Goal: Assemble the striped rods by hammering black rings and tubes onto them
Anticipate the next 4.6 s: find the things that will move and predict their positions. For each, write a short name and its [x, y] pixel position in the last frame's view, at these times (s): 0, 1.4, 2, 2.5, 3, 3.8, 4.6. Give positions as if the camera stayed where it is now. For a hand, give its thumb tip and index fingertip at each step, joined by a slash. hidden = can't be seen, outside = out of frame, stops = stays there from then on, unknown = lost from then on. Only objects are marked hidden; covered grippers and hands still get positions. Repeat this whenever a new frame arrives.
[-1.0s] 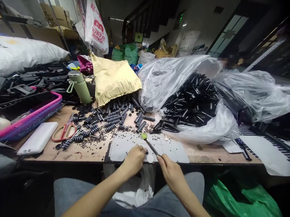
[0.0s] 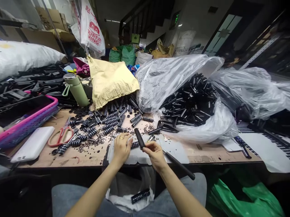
small hammer with green tip: [170, 156] [170, 156] [170, 156] [165, 149] [154, 152] [153, 146] [168, 154]
striped rod: [134, 145] hidden [136, 149] [136, 150] [128, 151] hidden hidden
black plastic tube piece: [140, 139] [137, 158] [139, 146] [141, 148] [128, 149] hidden hidden
right hand: [141, 149]/[144, 146] [136, 175]/[140, 140] [133, 163]/[139, 139] [167, 155]/[168, 160] [158, 158]/[155, 165] [157, 143]/[158, 143] [147, 134]/[144, 130]

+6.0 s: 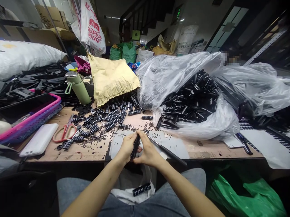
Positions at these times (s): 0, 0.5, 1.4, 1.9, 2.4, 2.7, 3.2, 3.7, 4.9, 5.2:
small hammer with green tip: [165, 150] [159, 145] [146, 142] [159, 146] [164, 150] [164, 150] [164, 150] [164, 150] [137, 157] [150, 142]
striped rod: [135, 148] [138, 143] [126, 147] hidden hidden hidden hidden hidden hidden hidden
black plastic tube piece: [136, 146] [141, 141] [126, 146] hidden hidden hidden hidden hidden hidden hidden
striped rod: hidden hidden hidden [129, 108] [133, 138] [135, 136] [135, 147] [135, 148] [144, 154] [146, 155]
black plastic tube piece: hidden hidden hidden [160, 123] [150, 129] [142, 142] [139, 148] [139, 147] [146, 154] [147, 155]
left hand: [138, 133]/[141, 134] [133, 147]/[140, 141] [141, 150]/[144, 145] [132, 114]/[134, 114] [138, 131]/[139, 130] [145, 137]/[139, 138] [139, 132]/[141, 132] [139, 132]/[142, 136] [145, 154]/[146, 141] [143, 146]/[143, 144]
right hand: [136, 159]/[137, 131] [159, 147]/[161, 147] [148, 148]/[149, 154] [162, 133]/[162, 131] [152, 126]/[150, 127] [140, 152]/[140, 126] [134, 168]/[141, 130] [135, 164]/[140, 132] [145, 158]/[146, 164] [154, 147]/[156, 153]

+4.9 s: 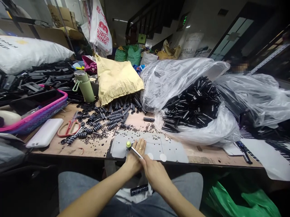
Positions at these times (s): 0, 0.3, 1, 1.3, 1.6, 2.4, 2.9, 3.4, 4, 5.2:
small hammer with green tip: [139, 156] [152, 143] [166, 154] stops
striped rod: hidden hidden [133, 111] [140, 133] [138, 133] [142, 142] [132, 148] [135, 148] [136, 151] [136, 151]
black plastic tube piece: hidden hidden [165, 129] [168, 131] [150, 139] [147, 139] [144, 153] [141, 151] [139, 150] [138, 149]
left hand: [145, 155]/[147, 143] [144, 147]/[144, 145] [133, 118]/[133, 115] [147, 132]/[145, 133] [145, 134]/[143, 132] [143, 144]/[144, 143] [134, 137]/[138, 137] [138, 138]/[138, 134] [139, 140]/[138, 135] [141, 139]/[140, 134]
right hand: [146, 158]/[146, 164] [155, 149]/[156, 155] [170, 129]/[167, 129] [167, 130]/[164, 129] [157, 139]/[154, 131] [151, 135]/[145, 139] [141, 170]/[145, 137] [141, 167]/[142, 133] [139, 163]/[139, 132] [137, 162]/[139, 133]

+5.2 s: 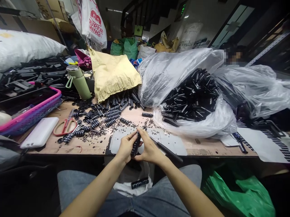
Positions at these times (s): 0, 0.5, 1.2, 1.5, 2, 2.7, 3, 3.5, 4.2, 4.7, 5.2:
small hammer with green tip: [163, 148] [163, 148] [160, 141] [154, 145] [137, 149] [160, 135] [166, 141] stops
striped rod: [135, 146] [134, 146] [136, 138] [136, 139] hidden hidden hidden hidden hidden hidden hidden
black plastic tube piece: [137, 145] [136, 144] [140, 137] [140, 137] hidden hidden hidden hidden hidden hidden hidden
striped rod: hidden hidden hidden hidden hidden hidden hidden [132, 122] [141, 138] [136, 140] [137, 144]
black plastic tube piece: hidden hidden hidden hidden hidden hidden [167, 120] [160, 118] [149, 128] [142, 142] [140, 143]
left hand: [140, 134]/[139, 130] [138, 135]/[138, 131] [131, 141]/[138, 137] [133, 141]/[139, 136] [140, 147]/[142, 136] [121, 112]/[119, 111] [122, 110]/[120, 110] [139, 121]/[138, 125] [145, 137]/[144, 138] [139, 129]/[142, 127] [141, 130]/[143, 134]
right hand: [137, 157]/[138, 129] [135, 156]/[136, 129] [161, 143]/[162, 146] [159, 150]/[159, 156] [142, 152]/[143, 160] [162, 129]/[164, 127] [173, 122]/[170, 120] [162, 119]/[159, 117] [154, 121]/[144, 130] [140, 156]/[145, 125] [138, 157]/[140, 128]

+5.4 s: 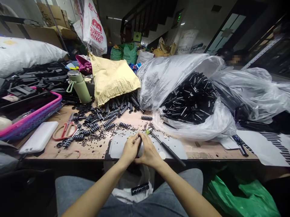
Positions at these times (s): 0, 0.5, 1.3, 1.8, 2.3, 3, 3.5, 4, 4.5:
small hammer with green tip: [165, 146] [163, 143] [142, 152] [160, 140] [165, 144] stops
striped rod: [138, 146] [138, 141] [128, 145] hidden hidden hidden hidden hidden hidden
black plastic tube piece: [140, 145] [141, 140] [128, 144] hidden hidden hidden hidden hidden hidden
striped rod: hidden hidden hidden hidden hidden [135, 136] [126, 144] [129, 139] [134, 147]
black plastic tube piece: hidden hidden hidden hidden [166, 122] [149, 135] [146, 149] [146, 149] [138, 147]
left hand: [141, 140]/[142, 136] [135, 145]/[141, 140] [143, 149]/[144, 139] [114, 118]/[112, 114] [121, 116]/[121, 116] [139, 137]/[140, 132] [118, 151]/[124, 142] [131, 132]/[131, 128] [137, 132]/[139, 134]
right hand: [136, 159]/[139, 133] [166, 147]/[168, 150] [148, 159]/[149, 164] [166, 138]/[167, 139] [164, 123]/[165, 124] [144, 138]/[147, 130] [141, 158]/[148, 137] [142, 158]/[149, 136] [136, 164]/[140, 132]

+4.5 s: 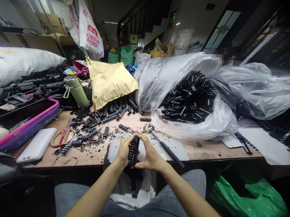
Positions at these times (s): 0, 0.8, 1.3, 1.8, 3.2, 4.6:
small hammer with green tip: [164, 146] [163, 146] [163, 152] [157, 157] [164, 147] [164, 147]
striped rod: [132, 151] [140, 146] [139, 146] [138, 145] hidden hidden
black plastic tube piece: [136, 151] [143, 144] [143, 144] [142, 144] hidden hidden
striped rod: hidden hidden hidden hidden [120, 117] [134, 151]
left hand: [135, 135]/[137, 137] [137, 149]/[142, 143] [136, 150]/[141, 143] [135, 149]/[141, 144] [123, 117]/[123, 118] [137, 134]/[141, 138]
right hand: [134, 168]/[137, 135] [151, 151]/[155, 140] [162, 154]/[166, 156] [163, 162]/[163, 169] [175, 114]/[171, 113] [133, 170]/[138, 135]

